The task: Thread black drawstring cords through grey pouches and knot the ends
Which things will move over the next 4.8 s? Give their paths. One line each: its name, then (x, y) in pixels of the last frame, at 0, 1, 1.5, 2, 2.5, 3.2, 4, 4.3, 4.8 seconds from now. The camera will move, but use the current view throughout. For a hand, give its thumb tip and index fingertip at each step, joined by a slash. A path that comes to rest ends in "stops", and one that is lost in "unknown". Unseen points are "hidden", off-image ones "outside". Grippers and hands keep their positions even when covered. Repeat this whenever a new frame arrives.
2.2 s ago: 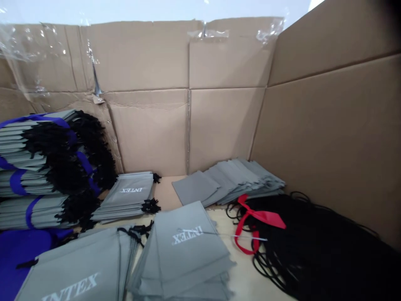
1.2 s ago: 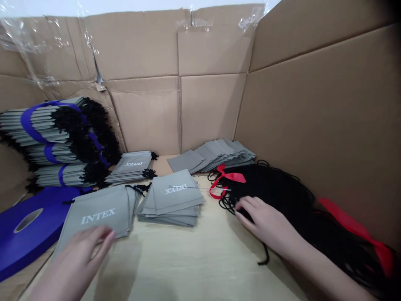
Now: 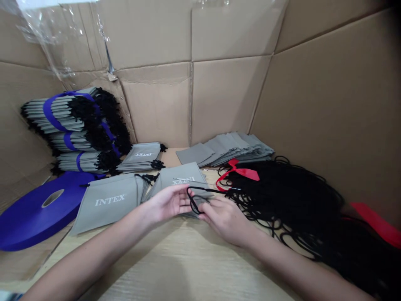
black drawstring cord: (195, 201) (196, 201) (168, 204) (165, 204) (159, 196) (136, 201) (113, 205) stops
black drawstring cord: hidden hidden hidden hidden hidden (236, 174) (177, 231) (179, 238) (168, 236)
thin metal threading needle: (208, 185) (208, 185) (208, 185) (208, 185) (208, 185) (208, 185) (208, 185) (208, 185) (199, 183)
left hand: (189, 186)/(192, 192) (184, 189)/(180, 202) (118, 151)/(119, 163) (141, 165)/(142, 165) (114, 160)/(116, 165) (142, 176)/(144, 176) (174, 224)/(174, 234) (195, 214)/(193, 225) (170, 184)/(172, 181)
right hand: (199, 213)/(202, 213) (218, 192)/(213, 196) (238, 185)/(245, 190) (217, 188)/(211, 175) (212, 206)/(210, 209) (247, 177)/(236, 175) (193, 204)/(199, 207) (189, 214)/(184, 211) (196, 188)/(193, 185)

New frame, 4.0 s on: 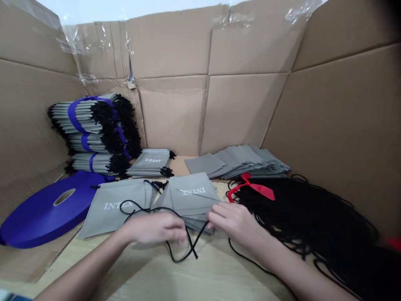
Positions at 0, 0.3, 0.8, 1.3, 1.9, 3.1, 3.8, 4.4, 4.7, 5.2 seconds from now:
black drawstring cord: (190, 249) (193, 258) (179, 254) (171, 249) (169, 250) (169, 253) (178, 226) (223, 221) (224, 239) (221, 243)
thin metal threading needle: (210, 198) (210, 198) (212, 197) (215, 200) (211, 199) (207, 206) (197, 229) (229, 183) (227, 202) (224, 214)
left hand: (189, 242)/(186, 252) (211, 233)/(209, 245) (183, 196)/(184, 192) (169, 196)/(175, 188) (179, 193)/(179, 189) (179, 197)/(180, 196) (186, 204)/(182, 209) (205, 201)/(207, 195) (222, 215)/(221, 210) (208, 219)/(214, 226)
right hand: (207, 221)/(213, 224) (205, 232)/(198, 228) (209, 202)/(205, 199) (183, 190)/(183, 192) (185, 191)/(179, 190) (178, 201)/(178, 184) (181, 239)/(182, 224) (234, 185)/(230, 182) (220, 204)/(218, 206) (217, 215)/(218, 217)

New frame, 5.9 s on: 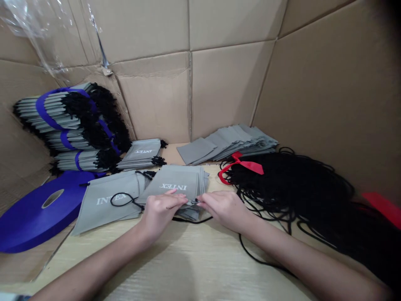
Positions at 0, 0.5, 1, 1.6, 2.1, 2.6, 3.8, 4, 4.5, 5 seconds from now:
black drawstring cord: (202, 221) (201, 222) (202, 223) (202, 223) (202, 222) (202, 224) (199, 224) (198, 222) (201, 207) (207, 194)
grey INTEX pouch: (172, 186) (171, 188) (172, 188) (172, 187) (172, 185) (174, 186) (171, 189) (164, 187) (159, 184) (172, 179)
thin metal threading needle: (200, 202) (200, 203) (199, 202) (198, 203) (198, 202) (203, 204) (231, 211) (227, 196) (202, 189) (207, 177)
left hand: (184, 202)/(190, 203) (182, 203)/(187, 201) (184, 206)/(191, 203) (183, 204)/(194, 196) (182, 203)/(189, 201) (183, 205)/(188, 201) (184, 204)/(191, 200) (177, 197)/(184, 193) (171, 192)/(179, 191) (156, 179)/(158, 165)
right hand: (200, 203)/(202, 204) (201, 204)/(196, 197) (199, 205)/(195, 198) (198, 206)/(194, 197) (198, 204)/(195, 191) (198, 205)/(193, 191) (198, 206)/(202, 209) (200, 200)/(203, 196) (210, 191)/(214, 193) (222, 177)/(216, 179)

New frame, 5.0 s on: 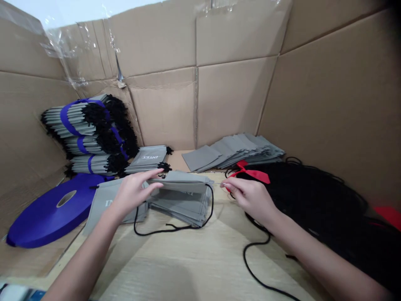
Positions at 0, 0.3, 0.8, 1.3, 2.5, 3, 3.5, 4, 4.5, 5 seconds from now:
black drawstring cord: (212, 201) (212, 204) (215, 204) (220, 208) (215, 207) (217, 208) (216, 207) (215, 208) (168, 163) (167, 188)
grey INTEX pouch: (179, 184) (177, 185) (181, 190) (186, 194) (188, 190) (191, 191) (193, 191) (190, 191) (195, 180) (200, 185)
thin metal threading needle: (212, 184) (211, 184) (212, 186) (200, 186) (190, 187) (189, 187) (190, 186) (190, 183) (201, 167) (199, 176)
left hand: (163, 183)/(165, 170) (152, 174)/(153, 173) (163, 180)/(162, 179) (168, 184)/(169, 183) (164, 181)/(157, 183) (158, 176)/(158, 180) (132, 163)/(128, 183) (160, 177)/(161, 181) (135, 168)/(135, 174) (149, 173)/(154, 175)
right hand: (227, 185)/(221, 186) (229, 183)/(223, 186) (229, 184)/(227, 189) (214, 192)/(213, 192) (215, 189)/(223, 195) (215, 187)/(224, 195) (219, 184)/(228, 192) (217, 187)/(226, 194) (226, 180)/(234, 186) (227, 178)/(233, 185)

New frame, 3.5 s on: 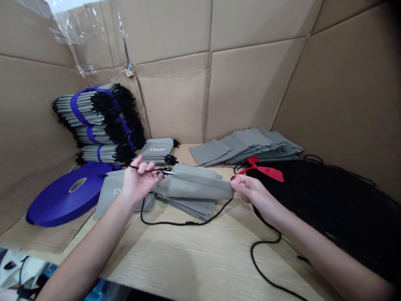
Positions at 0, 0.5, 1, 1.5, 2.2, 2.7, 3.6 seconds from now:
black drawstring cord: (226, 203) (225, 204) (176, 156) (174, 181) (201, 184) (205, 183) (185, 162)
grey INTEX pouch: (200, 185) (199, 185) (203, 174) (209, 180) (200, 189) (203, 188) (212, 173)
thin metal threading needle: (198, 180) (198, 177) (209, 161) (207, 171) (226, 182) (228, 180) (215, 160)
left hand: (140, 154)/(135, 174) (168, 169)/(169, 173) (142, 159)/(142, 165) (156, 164)/(161, 167) (177, 186)/(172, 192) (178, 187)/(173, 194) (169, 185)/(174, 179)
right hand: (230, 179)/(239, 188) (228, 182)/(236, 190) (237, 176)/(245, 182) (238, 174)/(244, 181) (253, 163)/(242, 169) (251, 167)/(238, 171) (239, 173)/(241, 184)

